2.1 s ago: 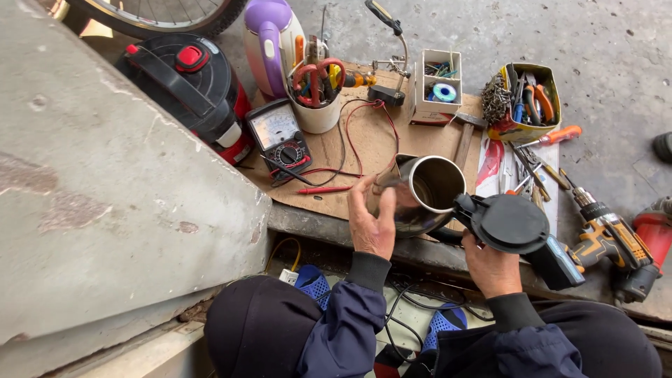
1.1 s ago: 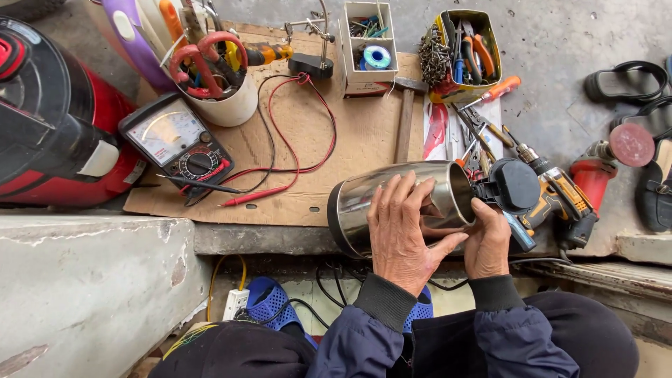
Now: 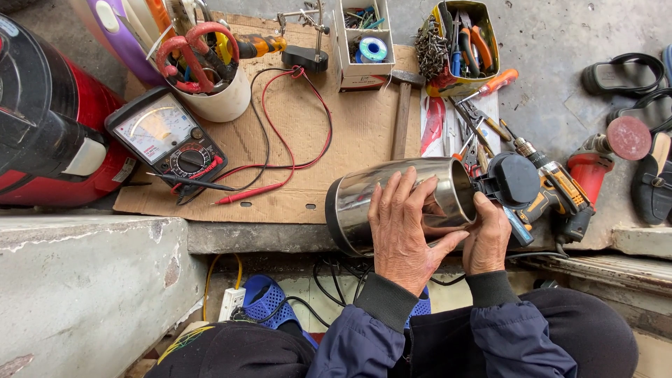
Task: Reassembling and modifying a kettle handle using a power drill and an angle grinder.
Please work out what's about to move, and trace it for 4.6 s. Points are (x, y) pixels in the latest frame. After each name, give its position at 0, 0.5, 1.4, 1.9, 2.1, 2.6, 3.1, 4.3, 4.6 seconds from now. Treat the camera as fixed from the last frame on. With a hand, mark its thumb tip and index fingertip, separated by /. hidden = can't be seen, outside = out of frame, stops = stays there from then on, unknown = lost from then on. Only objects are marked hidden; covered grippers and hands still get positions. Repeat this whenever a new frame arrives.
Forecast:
stainless steel kettle: (397, 203) (397, 202) (400, 199) (383, 181) (366, 192) (357, 198) (352, 195) (335, 173) (335, 171)
black kettle lid with handle cover: (505, 182) (504, 182) (501, 177) (453, 175) (433, 173) (415, 150) (402, 131) (347, 88) (344, 85)
left hand: (465, 233)/(434, 180) (467, 232)/(436, 181) (458, 232)/(413, 175) (401, 206)/(382, 161) (422, 206)/(416, 170) (382, 167)/(365, 144) (382, 147)/(365, 123) (326, 104)/(289, 84) (321, 97)/(286, 84)
right hand: (478, 193)/(474, 197) (462, 197)/(465, 194) (473, 196)/(470, 186) (420, 201)/(433, 180) (416, 202)/(422, 186) (411, 190)/(417, 165) (413, 188)/(413, 169) (402, 208)/(405, 177) (398, 199)/(406, 164)

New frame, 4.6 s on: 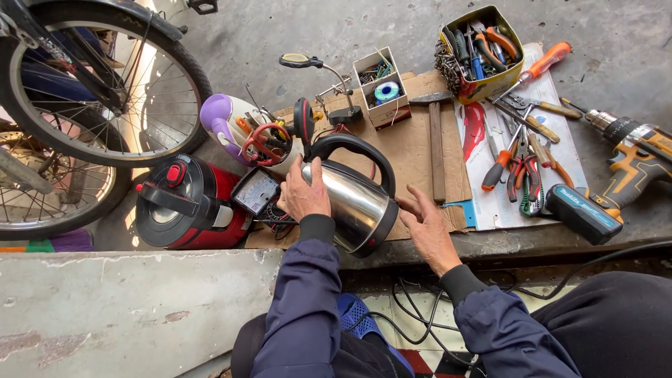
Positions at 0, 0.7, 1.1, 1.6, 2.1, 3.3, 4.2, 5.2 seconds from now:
stainless steel kettle: (352, 204) (350, 199) (350, 199) (349, 200) (349, 201) (357, 209) (366, 229) (366, 251)
black kettle lid with handle cover: (338, 142) (335, 139) (335, 138) (334, 139) (334, 141) (343, 147) (374, 270) (367, 329)
left hand: (319, 158)/(302, 157) (311, 157)/(298, 156) (311, 156)/(299, 157) (309, 158)/(298, 159) (308, 159)/(297, 161) (318, 167)/(305, 164) (350, 252)/(349, 267) (342, 300)/(338, 294)
right hand: (403, 214)/(409, 183) (398, 200)/(405, 174) (397, 201)/(403, 175) (397, 200)/(403, 176) (396, 200)/(401, 178) (393, 208)/(402, 184) (432, 243)/(424, 231) (410, 274)/(419, 260)

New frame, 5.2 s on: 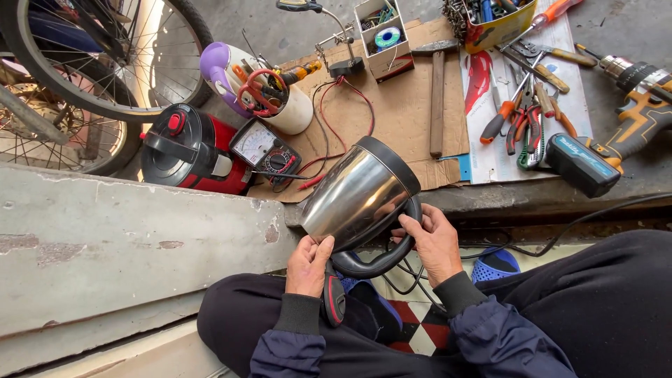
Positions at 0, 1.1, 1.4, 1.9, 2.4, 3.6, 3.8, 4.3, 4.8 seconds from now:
stainless steel kettle: (360, 196) (357, 196) (355, 195) (355, 192) (355, 192) (317, 184) (327, 161) stops
black kettle lid with handle cover: (357, 269) (357, 267) (357, 266) (358, 263) (360, 263) (383, 199) (372, 174) (348, 149) (348, 149)
yellow and black cordless drill: (637, 113) (637, 113) (637, 113) (637, 113) (637, 113) (637, 113) (637, 113) (637, 113) (667, 108)
left hand: (334, 240)/(332, 237) (337, 248)/(330, 238) (337, 249)/(329, 238) (338, 252)/(329, 240) (340, 251)/(333, 241) (328, 163)/(335, 150) (391, 213)/(350, 147) (304, 161)/(305, 159) (343, 144)/(303, 122)
right hand: (401, 218)/(414, 208) (404, 217)/(416, 204) (406, 216)/(417, 201) (407, 216)/(418, 199) (409, 214)/(419, 195) (414, 197)/(417, 199) (406, 189)/(411, 191) (613, 114)/(615, 106) (636, 122)/(640, 130)

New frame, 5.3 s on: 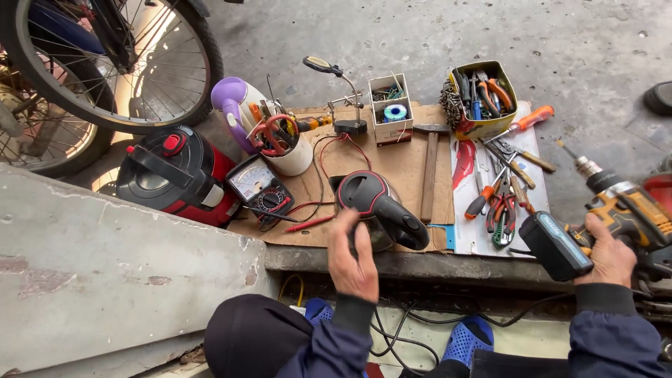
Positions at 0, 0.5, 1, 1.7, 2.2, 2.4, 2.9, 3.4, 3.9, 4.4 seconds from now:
stainless steel kettle: (369, 213) (359, 222) (318, 214) (299, 211) (297, 211) (297, 210) (307, 204) stops
black kettle lid with handle cover: (382, 207) (370, 202) (312, 197) (283, 210) (282, 210) (282, 207) (299, 196) stops
yellow and black cordless drill: (614, 215) outside (482, 310) (406, 285) (399, 286) (396, 285) (402, 276) (389, 287) (400, 279) (400, 280)
left hand: (362, 231)/(356, 213) (422, 229)/(415, 222) (324, 194)/(333, 190) (294, 196)/(303, 217) (296, 195)/(307, 220) (300, 194)/(309, 218) (321, 188)/(330, 202) (323, 188)/(330, 205) (323, 187)/(331, 203) (324, 189)/(329, 210)
right hand: (594, 220)/(594, 221) outside/(643, 280) (445, 315)/(451, 300) (384, 314)/(395, 294) (378, 320)/(391, 286) (379, 319)/(391, 289) (399, 317)/(405, 287) (394, 324)/(383, 255) (389, 316)/(395, 281) (383, 315)/(390, 280)

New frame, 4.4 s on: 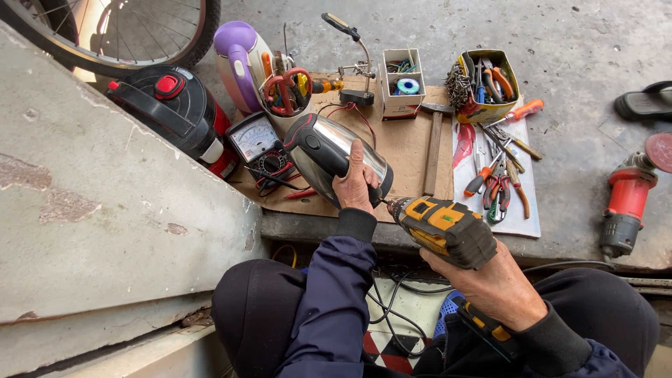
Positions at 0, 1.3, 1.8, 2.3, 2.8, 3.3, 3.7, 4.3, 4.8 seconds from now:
stainless steel kettle: (339, 160) (336, 165) (338, 168) (352, 164) (357, 162) (360, 152) (363, 137) (375, 113) (361, 132)
black kettle lid with handle cover: (323, 153) (307, 166) (304, 176) (307, 180) (311, 177) (315, 170) (322, 155) (337, 130) (344, 137)
yellow and black cordless drill: (444, 231) (460, 223) (435, 251) (428, 269) (435, 269) (436, 256) (439, 234) (463, 203) (547, 181)
left hand: (356, 144)/(357, 167) (320, 147)/(335, 162) (315, 158)/(327, 182) (312, 168)/(330, 194) (317, 166)/(337, 192) (323, 161)/(342, 187) (334, 148)/(352, 173) (361, 130)/(373, 156) (396, 153)/(394, 168)
right hand: (427, 264)/(428, 233) (424, 252)/(427, 223) (409, 283)/(422, 222) (398, 306)/(420, 236) (403, 301)/(423, 237) (406, 289)/(427, 231) (411, 277)/(426, 221) (427, 243)/(449, 198) (529, 187)/(519, 180)

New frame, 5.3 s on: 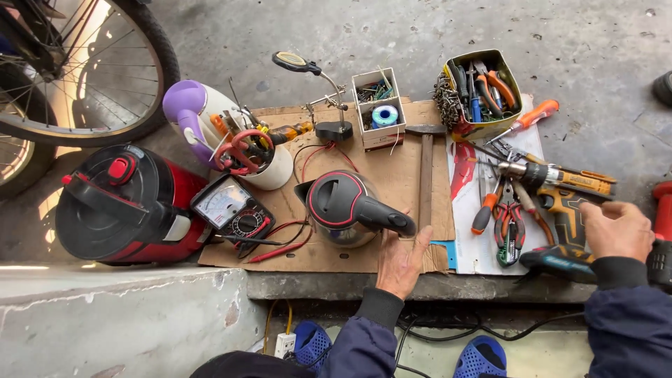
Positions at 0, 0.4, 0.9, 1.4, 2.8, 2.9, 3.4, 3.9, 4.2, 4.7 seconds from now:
black kettle lid with handle cover: (362, 208) (369, 202) (369, 197) (375, 195) (377, 200) (375, 202) (373, 199) (376, 196) (377, 186) (378, 189)
left hand: (428, 233)/(408, 210) (379, 230)/(358, 201) (373, 217)/(366, 170) (372, 215)/(357, 158) (362, 212)/(353, 162) (361, 211)/(352, 161) (354, 216)/(336, 156) (355, 213)/(339, 153) (352, 205)/(334, 149) (355, 209)/(338, 154)
right hand: (587, 205)/(605, 211) (399, 235)/(403, 207) (397, 229)/(408, 226) (421, 215)/(430, 204) (416, 232)/(419, 217) (401, 240)/(407, 225) (413, 227)/(416, 216) (416, 225)/(428, 214) (436, 208)/(442, 191) (430, 217)/(438, 203)

